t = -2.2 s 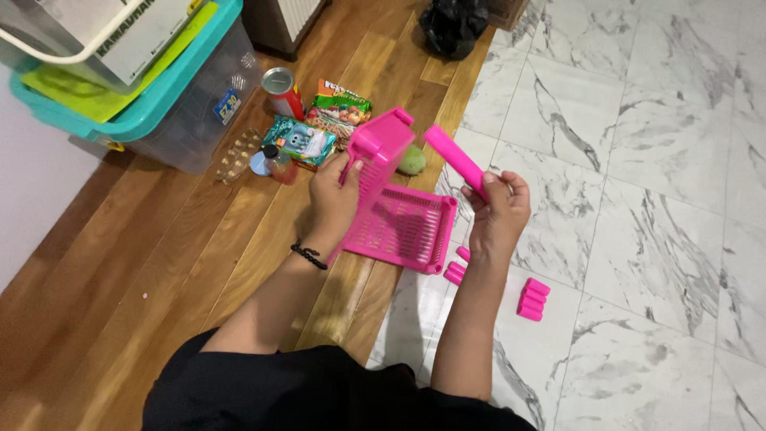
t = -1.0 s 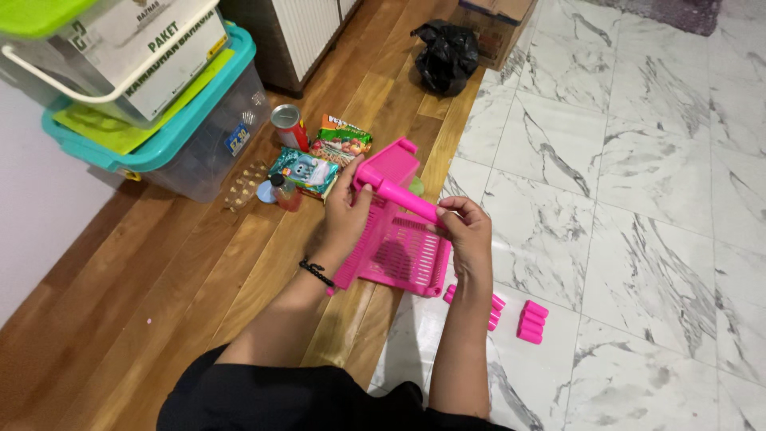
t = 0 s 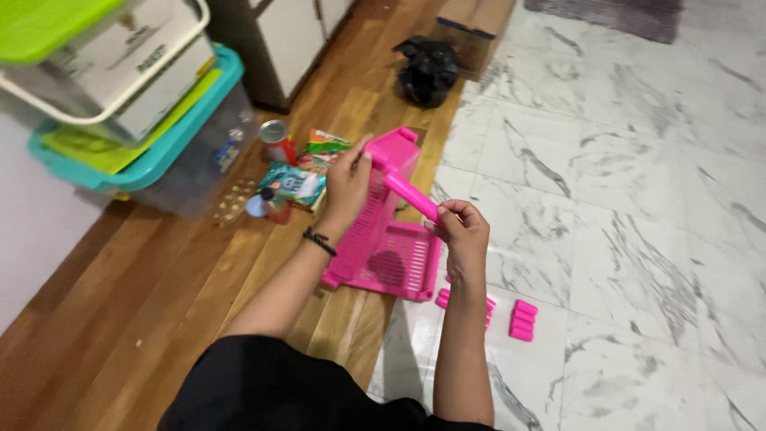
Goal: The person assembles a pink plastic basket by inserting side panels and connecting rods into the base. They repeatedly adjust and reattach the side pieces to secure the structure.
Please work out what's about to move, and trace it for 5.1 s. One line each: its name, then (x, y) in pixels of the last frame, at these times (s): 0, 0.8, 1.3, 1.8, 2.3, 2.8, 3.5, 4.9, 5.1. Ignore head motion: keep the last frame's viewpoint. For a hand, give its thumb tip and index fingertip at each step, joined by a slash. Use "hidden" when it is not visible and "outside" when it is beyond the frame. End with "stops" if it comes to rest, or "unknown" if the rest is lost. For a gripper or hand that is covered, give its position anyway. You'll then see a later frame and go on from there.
pink slotted basket tray: (372, 206) (402, 192) (412, 198) (421, 180) (435, 172) (400, 185) (384, 189) (398, 201) (394, 201)
pink plastic rod: (415, 198) (458, 202) (446, 229) (435, 233) (430, 243) (409, 259) (408, 270) (413, 279) (415, 280)
pink plastic rod: (476, 297) (476, 297) (476, 297) (476, 297) (476, 297) (476, 297) (476, 297) (491, 217) (514, 201)
left hand: (370, 153)/(371, 135) (409, 173)/(401, 151) (412, 196)/(404, 177) (388, 174)/(414, 173) (413, 178)/(421, 181) (398, 165)/(402, 162) (371, 174)/(373, 179) (387, 179)/(389, 187) (383, 176)/(388, 180)
right hand: (444, 207)/(443, 206) (467, 206)/(469, 196) (443, 235)/(447, 221) (432, 241)/(438, 222) (424, 251)/(438, 240) (417, 268)/(420, 251) (495, 286)/(499, 279) (501, 223)/(508, 219) (528, 185)/(532, 183)

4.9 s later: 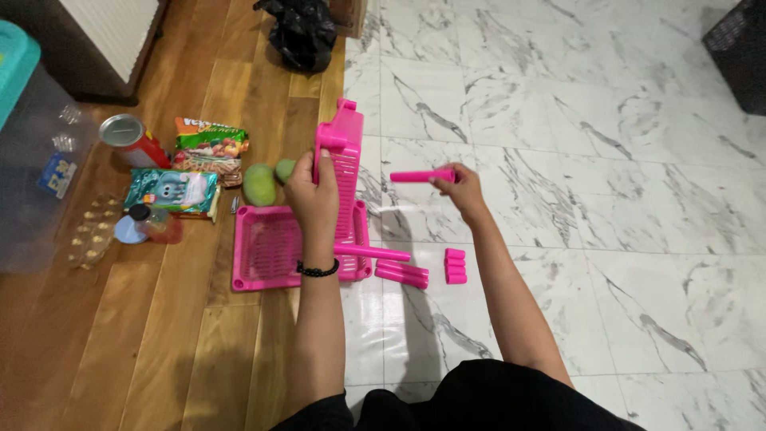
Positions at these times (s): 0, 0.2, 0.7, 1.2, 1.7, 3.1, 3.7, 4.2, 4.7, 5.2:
pink slotted basket tray: (340, 174) (338, 175) (343, 178) (370, 169) (385, 165) (335, 181) (356, 183) stops
pink plastic rod: (373, 253) (376, 253) (364, 265) (371, 274) (373, 275) (353, 262) (398, 249) (387, 260) stops
pink plastic rod: (423, 176) (450, 156) (418, 196) (423, 199) (410, 195) (401, 201) (415, 208) (400, 238) stops
left hand: (324, 152)/(326, 160) (320, 149)/(325, 153) (334, 154)/(333, 160) (356, 163)/(352, 170) (379, 173)/(366, 172) (307, 180)/(314, 171) (356, 225)/(355, 213) (358, 211)/(365, 218) (359, 210)/(365, 214) (358, 209)/(362, 213)
right hand: (432, 180)/(437, 175) (461, 138)/(462, 135) (402, 178)/(395, 180) (412, 181)/(403, 149) (409, 200)/(399, 163) (398, 205)/(393, 181) (407, 213)/(407, 201) (394, 247)/(394, 229) (393, 248)/(389, 232) (396, 252)/(386, 233)

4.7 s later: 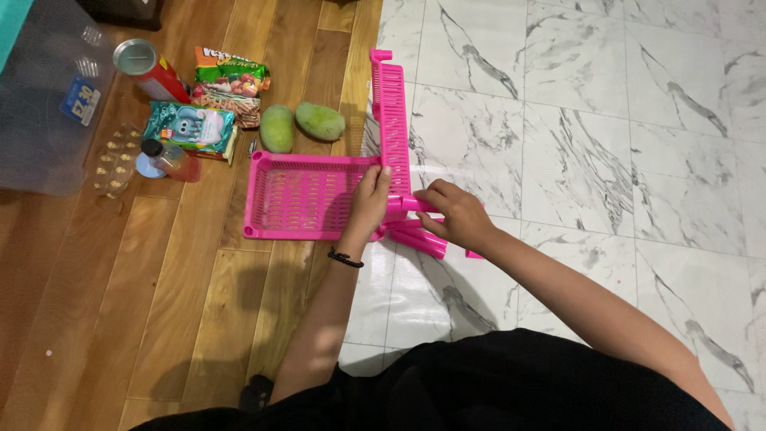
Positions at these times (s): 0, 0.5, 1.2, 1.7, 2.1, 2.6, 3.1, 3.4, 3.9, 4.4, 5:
pink slotted basket tray: (391, 136) (394, 135) (394, 134) (397, 135) (407, 134) (405, 127) (432, 121) (444, 108) (445, 124) (410, 137) (402, 95)
pink plastic rod: (409, 224) (411, 223) (412, 224) (404, 231) (395, 238) (379, 251) (399, 250) (405, 246) (407, 259) (391, 226) (399, 187)
pink plastic rod: (429, 204) (431, 207) (438, 206) (437, 206) (441, 209) (433, 174) (435, 174) (439, 173) (436, 180) (484, 110) (494, 53)
left hand: (388, 167)/(395, 172) (387, 166)/(391, 169) (387, 167)/(393, 173) (387, 168)/(393, 175) (391, 162)/(402, 168) (417, 161)/(404, 115) (420, 156)/(408, 113) (424, 154)/(409, 111) (420, 162)/(408, 122) (377, 155)/(383, 154) (374, 133)/(380, 137)
right hand: (421, 215)/(418, 197) (423, 219)/(415, 198) (416, 212)/(408, 196) (416, 216)/(405, 198) (413, 216)/(408, 195) (425, 186)/(435, 176) (425, 182)/(452, 178) (426, 179)/(455, 178) (423, 188)/(449, 182) (476, 119)/(480, 133) (397, 205)/(409, 185)

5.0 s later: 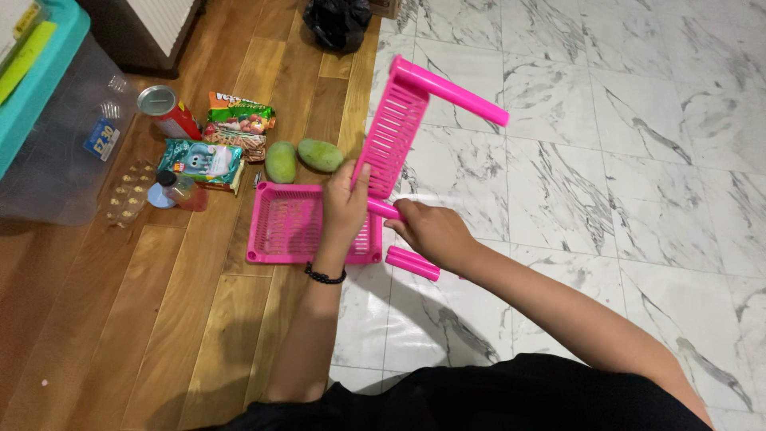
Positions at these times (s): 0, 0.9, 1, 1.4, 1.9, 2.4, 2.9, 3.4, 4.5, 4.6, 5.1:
pink slotted basket tray: (390, 134) (398, 138) (389, 155) (383, 143) (364, 154) (392, 153) (393, 126) (361, 171) (307, 169) (303, 171) (314, 180)
pink plastic rod: (390, 212) (387, 212) (389, 225) (398, 240) (417, 234) (413, 256) (399, 230) (423, 219) (383, 210) (372, 210) (369, 223)
pink plastic rod: (464, 99) (470, 103) (461, 115) (427, 188) (409, 178) (417, 211) (421, 214) (438, 257) (372, 267) (361, 267) (359, 275)
left hand: (367, 165)/(372, 169) (369, 157)/(385, 163) (358, 154)/(372, 151) (366, 164)/(376, 154) (349, 161)/(361, 155) (371, 176)/(387, 187) (383, 183)/(392, 171) (326, 147)/(343, 151) (267, 135)/(282, 128) (268, 135)/(277, 124) (297, 141)/(306, 139)
right hand: (388, 228)/(399, 211) (391, 231)/(410, 220) (396, 239)/(414, 228) (413, 248)/(417, 235) (444, 195)/(453, 169) (397, 225)/(421, 213) (402, 227)/(418, 212) (400, 270)/(408, 251) (464, 218)/(469, 213) (461, 238)/(463, 228) (424, 266)/(427, 259)

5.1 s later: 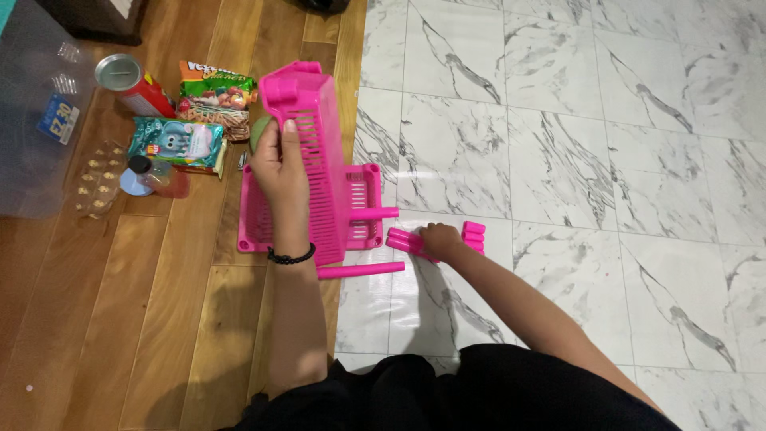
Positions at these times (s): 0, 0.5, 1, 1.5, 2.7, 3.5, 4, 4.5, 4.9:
pink slotted basket tray: (311, 168) (322, 177) (353, 158) (348, 177) (372, 142) (364, 160) (384, 153) (384, 138) (383, 117)
pink plastic rod: (373, 213) (376, 228) (390, 220) (405, 220) hidden (400, 197) (400, 211) (411, 156) (420, 113)
pink plastic rod: (365, 269) (365, 284) (353, 288) (378, 287) (376, 245) (371, 267) (369, 279) hidden hidden
pink plastic rod: (412, 237) (417, 236) (449, 144) (442, 152) (413, 166) (413, 168) (424, 179) (424, 187) (406, 210)
left hand: (290, 124)/(299, 120) (305, 134)/(309, 122) (342, 135)/(344, 126) (325, 158)/(327, 137) (359, 142)/(362, 132) (354, 140)/(361, 136) (373, 153)/(381, 149) (356, 130)/(375, 149) (362, 132)/(369, 147)
right hand: (425, 246)/(427, 238) (427, 250)/(437, 231) (453, 144)/(458, 135) (425, 138)/(416, 127) (405, 168)/(401, 170) (394, 171)/(395, 169) (403, 183)/(407, 172) (398, 192)/(410, 177) (384, 221)/(405, 205)

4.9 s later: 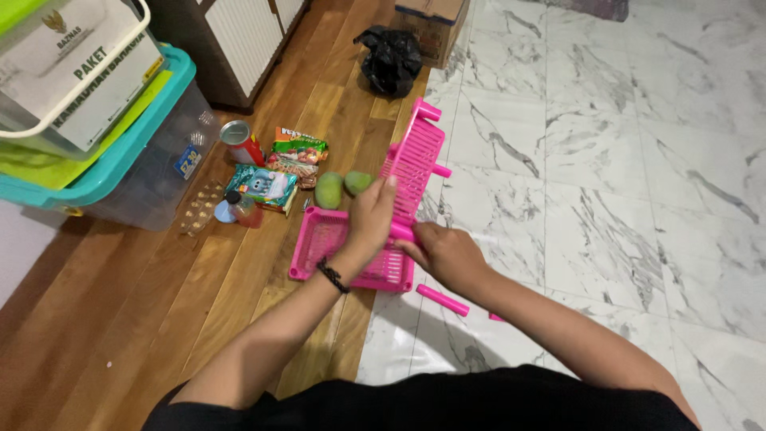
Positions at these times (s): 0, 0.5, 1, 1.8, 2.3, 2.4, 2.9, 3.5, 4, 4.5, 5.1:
pink slotted basket tray: (409, 171) (409, 169) (403, 183) (365, 208) (340, 217) (339, 221) (350, 215) (346, 225) (347, 229) (340, 236) (341, 236)
pink plastic rod: (438, 170) (441, 159) (441, 171) (403, 149) (392, 158) (388, 163) (399, 159) (391, 171) (393, 177) (380, 184) (383, 186)
pink plastic rod: hidden hidden hidden (404, 221) (402, 225) (400, 229) (401, 223) (389, 237) (383, 244) (378, 250) (376, 252)
pink plastic rod: (413, 236) (416, 233) (414, 245) (393, 261) (373, 279) (370, 283) (375, 279) (370, 290) (372, 296) (366, 300) (366, 299)
pink plastic rod: (443, 300) (443, 300) (443, 300) (443, 300) (443, 300) (443, 300) (438, 299) (443, 216) (427, 207) (425, 195) (407, 191)
left hand: (391, 180)/(397, 193) (391, 179)/(400, 192) (382, 190)/(388, 205) (354, 153)/(361, 160) (296, 176)/(313, 178) (294, 181)/(312, 185) (319, 181)/(333, 191) (323, 184)/(335, 194) (329, 187)/(341, 194) (338, 191)/(341, 195) (341, 192)/(343, 196)
right hand: (399, 248)/(418, 239) (403, 247)/(424, 233) (403, 260)/(428, 252) (392, 276)/(414, 261) (454, 237)/(458, 230) (449, 277)/(455, 266) (441, 309)/(444, 305) (441, 226)/(444, 224) (428, 221)/(433, 210) (448, 190)/(429, 193) (424, 212)/(416, 195)

